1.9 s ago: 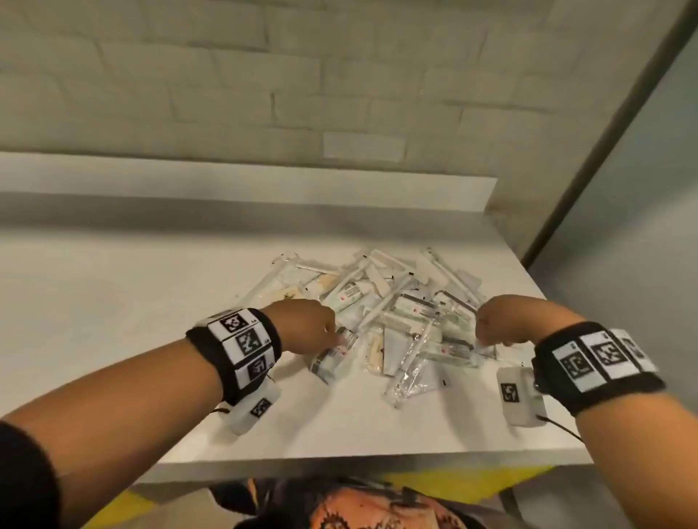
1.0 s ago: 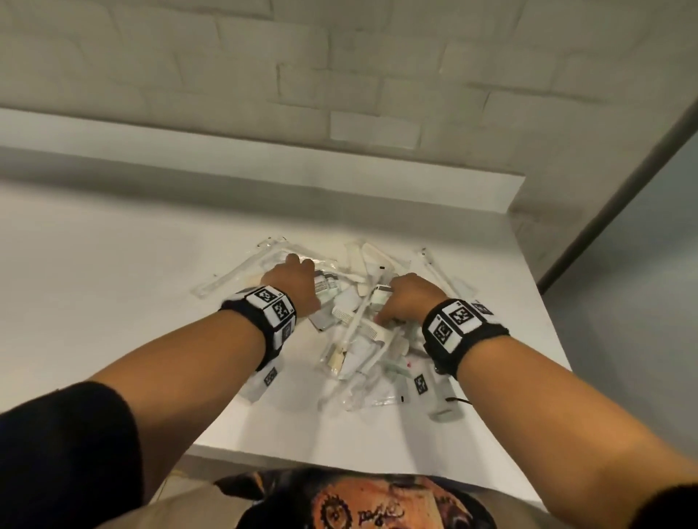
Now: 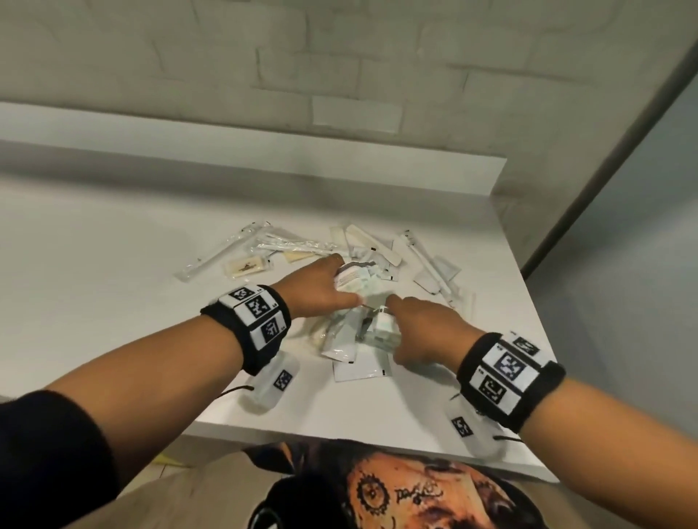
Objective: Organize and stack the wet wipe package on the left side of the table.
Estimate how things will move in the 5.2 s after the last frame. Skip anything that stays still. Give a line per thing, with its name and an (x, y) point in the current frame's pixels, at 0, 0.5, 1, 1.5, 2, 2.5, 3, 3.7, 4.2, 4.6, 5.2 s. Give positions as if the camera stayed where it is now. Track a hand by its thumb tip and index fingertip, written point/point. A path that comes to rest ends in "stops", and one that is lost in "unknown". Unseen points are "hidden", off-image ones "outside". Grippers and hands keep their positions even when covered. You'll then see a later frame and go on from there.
teal wet wipe pack: hidden hidden (219, 288) (173, 250) (173, 272) (174, 288) (187, 295) stops
teal wet wipe pack: hidden hidden hidden (154, 260) (198, 282) (199, 251) (181, 268) stops
teal wet wipe pack: hidden hidden hidden hidden hidden hidden (215, 229) (210, 253) (207, 255) (212, 256) (214, 257)
left hand: (363, 298)/(353, 269) (230, 261)/(214, 240) (198, 299)/(210, 269) (166, 228)/(172, 232) (158, 256)/(178, 255) (155, 277)/(163, 265) (169, 284)/(166, 270) (173, 283)/(169, 269) (186, 264)/(201, 252) (191, 269)/(203, 259) (188, 261)/(200, 262)
right hand: (402, 350)/(388, 312) (342, 257)/(338, 225) (234, 249)/(230, 226) (187, 263)/(179, 253) (219, 265)/(229, 276) (220, 268)/(222, 253) (211, 239)/(215, 210) (205, 244)/(207, 240) (225, 239)/(231, 227) (216, 240)/(224, 224) (230, 223)/(231, 219)

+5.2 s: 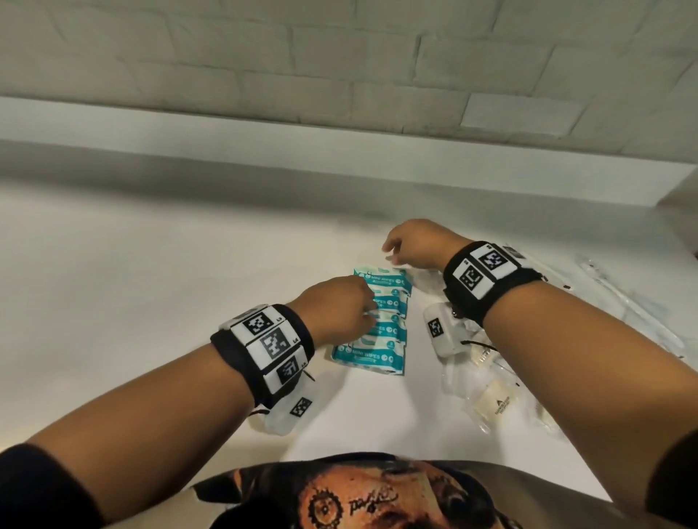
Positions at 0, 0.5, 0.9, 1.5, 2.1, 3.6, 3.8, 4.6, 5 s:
teal wet wipe pack: (369, 357) (369, 357) (369, 357) (369, 357) (369, 357) (369, 357) (369, 357) (379, 226) (378, 227)
teal wet wipe pack: (385, 329) (385, 329) (385, 329) (385, 329) (385, 329) (385, 329) (385, 329) (381, 198) (380, 203)
teal wet wipe pack: (388, 303) (388, 303) (388, 303) (388, 303) (388, 303) (381, 201) stops
teal wet wipe pack: (382, 279) (382, 279) (382, 279) (382, 279) (382, 279) (381, 187) stops
teal wet wipe pack: hidden (413, 244) (382, 253) (380, 259) (380, 239) (382, 178) stops
left hand: (376, 315)/(374, 310) (383, 300)/(381, 288) (383, 298)/(381, 290) (393, 313)/(392, 283) (378, 327)/(397, 263) (374, 134)/(389, 172) (362, 130)/(372, 171) (347, 164)/(363, 189) (364, 179)/(389, 191)
right hand: (394, 257)/(387, 250) (427, 258)/(426, 247) (390, 255)/(395, 234) (396, 263)/(382, 242) (398, 248)/(390, 243) (401, 159)/(388, 176) (411, 167)/(401, 185) (399, 247)/(387, 213) (390, 245)/(389, 214)

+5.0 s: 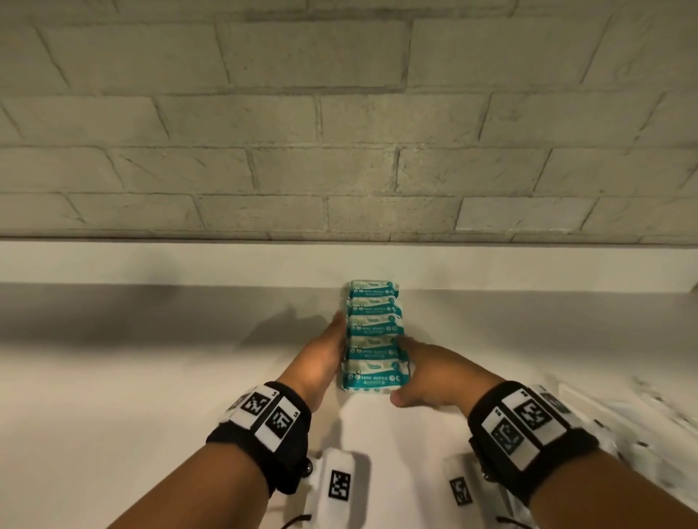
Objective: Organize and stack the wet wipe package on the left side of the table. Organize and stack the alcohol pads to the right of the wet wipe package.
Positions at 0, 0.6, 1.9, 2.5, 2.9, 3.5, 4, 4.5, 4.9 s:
left hand: (351, 315)/(384, 329) (371, 374)/(381, 337) (475, 522)/(473, 488) outside outside/(456, 484) outside/(469, 502) outside outside outside/(624, 507)
right hand: (394, 399)/(386, 346) (379, 314)/(379, 290) (667, 528)/(659, 491) outside/(604, 527) outside/(608, 527) outside outside outside outside

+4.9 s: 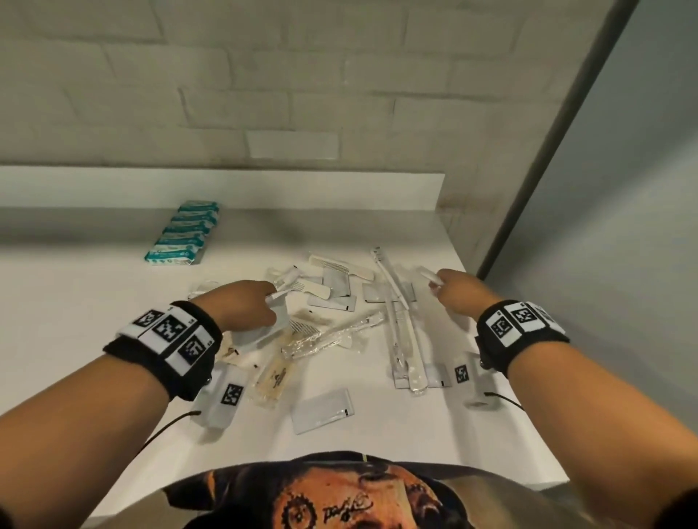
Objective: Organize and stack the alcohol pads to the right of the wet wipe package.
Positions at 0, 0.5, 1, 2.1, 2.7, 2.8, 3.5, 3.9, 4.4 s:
bunch of white alcohol pad sachets: (267, 320) (275, 295) (332, 269) (345, 256) (327, 230) (325, 228) (254, 253) (230, 249) (192, 252)
long clear-wrapped toothbrush: (390, 278) (390, 278) (406, 256) (393, 263) hidden hidden hidden hidden hidden
left hand: (271, 314)/(274, 294) (281, 280)/(281, 276) (338, 266)/(334, 258) (348, 272)/(320, 244) (343, 235)/(335, 230) (342, 227)/(339, 231) (262, 254)/(274, 247) (235, 260)/(250, 246) (196, 280)/(208, 252)
right hand: (436, 286)/(440, 292) (392, 305)/(395, 287) (425, 279)/(418, 270) (402, 288)/(411, 286) (397, 268)/(401, 264) (372, 244)/(375, 236) (288, 256)/(290, 249) (275, 231)/(260, 227) (200, 184)/(198, 206)

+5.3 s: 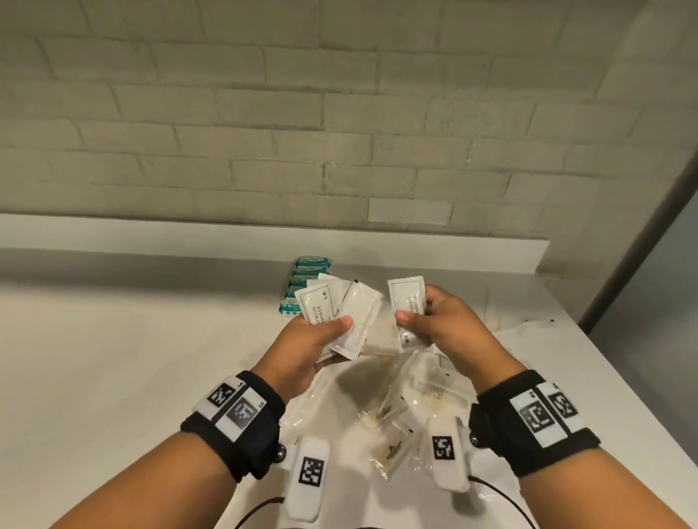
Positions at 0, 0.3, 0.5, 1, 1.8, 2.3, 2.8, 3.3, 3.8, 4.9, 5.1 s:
bunch of white alcohol pad sachets: (338, 314) (342, 312) (359, 300) (380, 290) (394, 310) (406, 309) (422, 311) (422, 313) (413, 311) (434, 320) (438, 312)
left hand: (350, 320)/(357, 311) (359, 296)/(373, 305) (372, 296)/(373, 287) (387, 284)/(386, 278) (410, 308)/(424, 302) (416, 313)/(409, 310) (414, 337)/(410, 316) (401, 320)/(402, 307) (401, 298)/(400, 286) (413, 329)/(403, 313) (408, 331)/(396, 315)
right hand: (394, 317)/(393, 303) (401, 304)/(396, 290) (430, 327)/(408, 319) (433, 314)/(428, 298) (450, 275)/(449, 263) (457, 283)/(450, 269) (438, 300)/(430, 290) (437, 320)/(432, 302) (437, 344)/(430, 330) (436, 310)/(433, 298) (445, 293)/(445, 283)

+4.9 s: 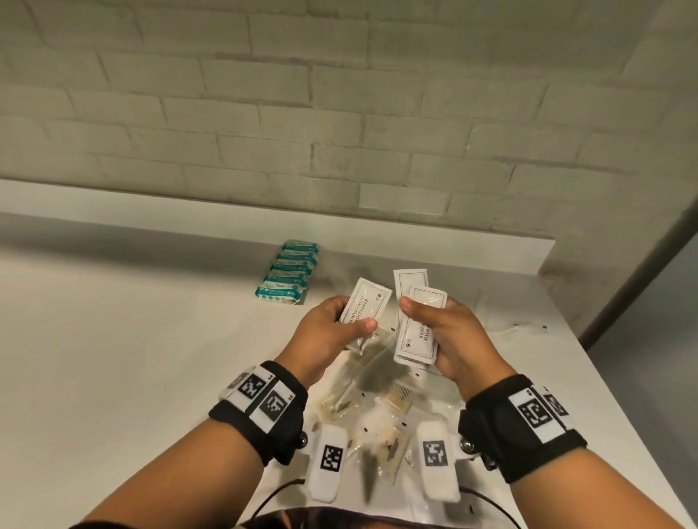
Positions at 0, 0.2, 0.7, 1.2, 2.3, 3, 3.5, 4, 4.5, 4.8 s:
bunch of white alcohol pad sachets: (398, 316) (402, 308) (390, 312) (389, 298) (376, 304) (367, 319) (339, 299) (357, 286) (354, 289) (356, 270)
left hand: (374, 323)/(368, 306) (369, 326)/(359, 308) (369, 289)/(365, 277) (395, 283)/(417, 284) (379, 244)/(415, 276) (382, 257)/(404, 282) (332, 266)/(339, 267) (345, 275)/(339, 276) (339, 300)/(338, 269) (335, 275)/(337, 253)
right hand: (399, 306)/(401, 292) (410, 288)/(412, 277) (379, 295)/(380, 290) (406, 258)/(405, 273) (359, 350)/(398, 226) (345, 366)/(361, 237) (346, 296)/(348, 303) (364, 277)/(372, 280) (366, 308)/(372, 279) (376, 270)/(372, 265)

